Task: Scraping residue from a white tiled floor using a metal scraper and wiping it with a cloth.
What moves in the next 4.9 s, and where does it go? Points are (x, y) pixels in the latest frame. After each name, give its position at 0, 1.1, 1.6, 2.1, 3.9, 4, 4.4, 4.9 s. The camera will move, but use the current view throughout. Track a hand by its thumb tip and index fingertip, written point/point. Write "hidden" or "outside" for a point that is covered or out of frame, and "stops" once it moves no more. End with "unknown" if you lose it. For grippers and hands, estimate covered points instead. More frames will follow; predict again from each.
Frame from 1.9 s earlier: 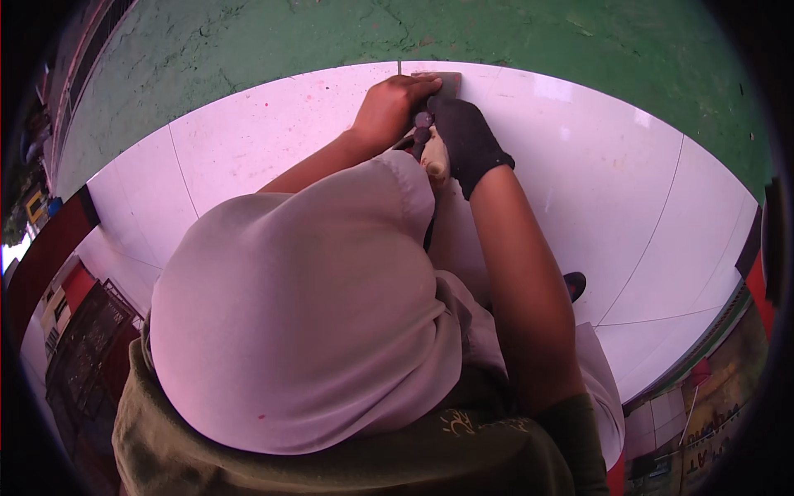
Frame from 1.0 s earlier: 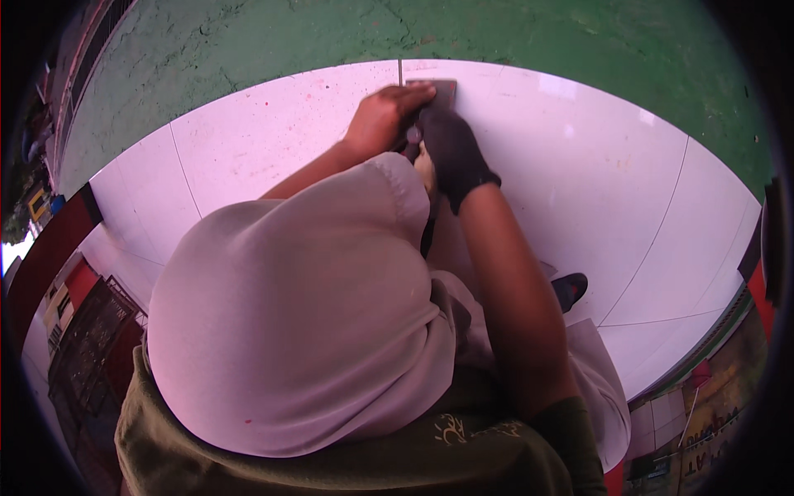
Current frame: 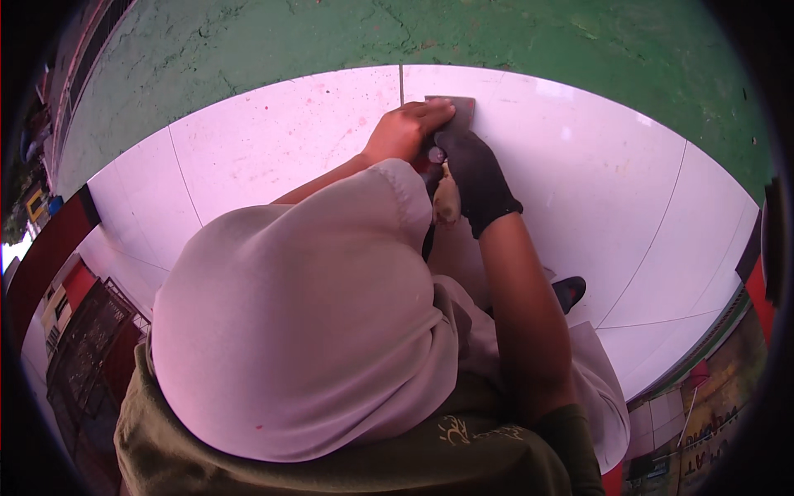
metal scraper with wooden handle: (447, 154) (451, 144) (445, 122) (431, 131) (420, 122) stops
left hand: (427, 127)/(456, 104) (431, 120)/(455, 94) (422, 100)/(450, 77) (406, 108)/(427, 84) (404, 101)/(418, 79) stops
right hand: (429, 146)/(435, 138) (430, 133)/(434, 131) (431, 116)/(430, 117) (412, 120)/(408, 119) (406, 123)/(411, 123) (408, 121)/(414, 122) stops

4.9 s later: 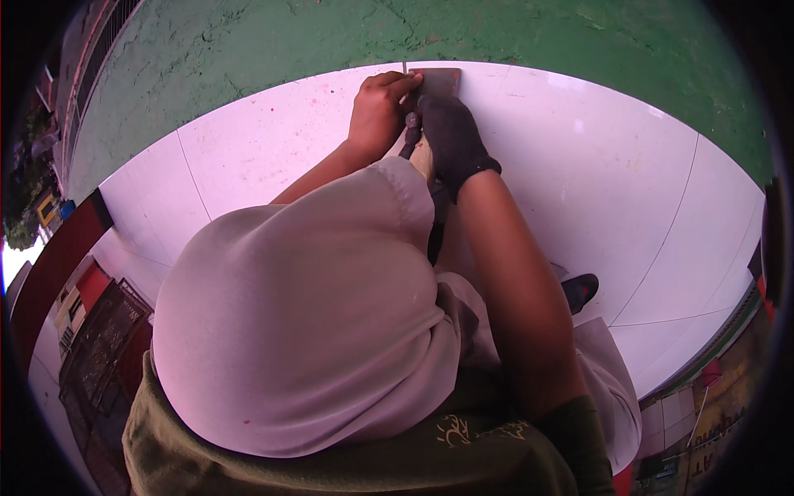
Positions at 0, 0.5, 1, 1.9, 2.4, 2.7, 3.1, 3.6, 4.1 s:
metal scraper with wooden handle: (429, 122) (438, 126) (439, 124) (589, 149) (647, 340) (642, 330) (634, 316) (624, 300) hidden
red plaid cloth: hidden hidden hidden hidden hidden hidden (564, 377) (642, 303) (661, 277)
left hand: (410, 99)/(424, 78) (420, 96)/(434, 77) (420, 94)/(430, 74) (457, 110)/(467, 97) (444, 106)/(454, 98) (440, 45)/(445, 36) (601, 78)/(607, 72) (629, 240)/(647, 237) (615, 260)/(643, 238)
right hand: (416, 119)/(417, 121) (425, 115)/(423, 117) (420, 106)/(421, 111) (594, 136)/(579, 139) (644, 342)/(648, 331) (584, 382)/(585, 378) (575, 322)/(573, 324) (616, 297)/(626, 304) unknown

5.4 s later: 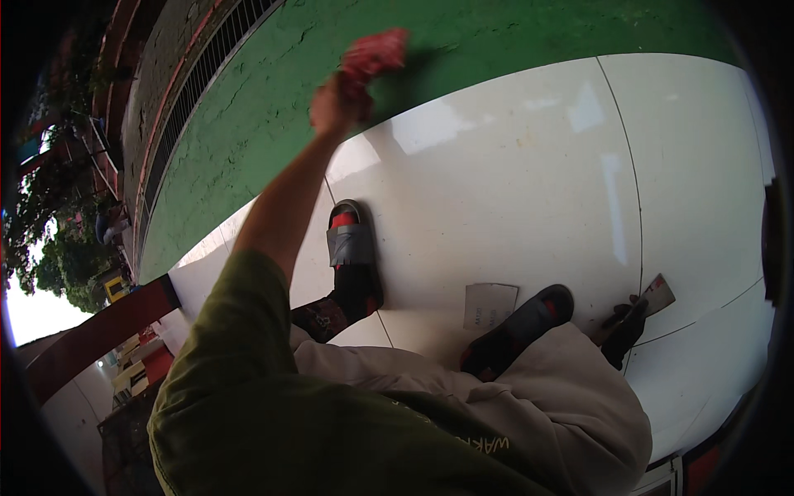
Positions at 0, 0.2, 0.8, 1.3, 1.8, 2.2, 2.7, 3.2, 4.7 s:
metal scraper with wooden handle: hidden hidden (627, 321) (604, 299) (543, 447) (523, 462) (580, 400) (507, 286) (583, 339)
red plaid cloth: (370, 62) (299, 58) (451, 138) (442, 135) (444, 142) (454, 149) (469, 176) (463, 240) (415, 205)
white paper card with writing: (490, 305) (490, 305) (490, 305) (490, 305) (490, 305) (490, 305) (490, 305) (490, 305) (566, 317)
left hand: (363, 94)/(356, 82) (298, 49)/(280, 42) (463, 196)/(468, 144) (458, 187)/(463, 145) (462, 189)/(465, 148) (479, 195)/(483, 153) (456, 153)/(451, 128) (446, 216)/(447, 191) (462, 251)/(453, 216)

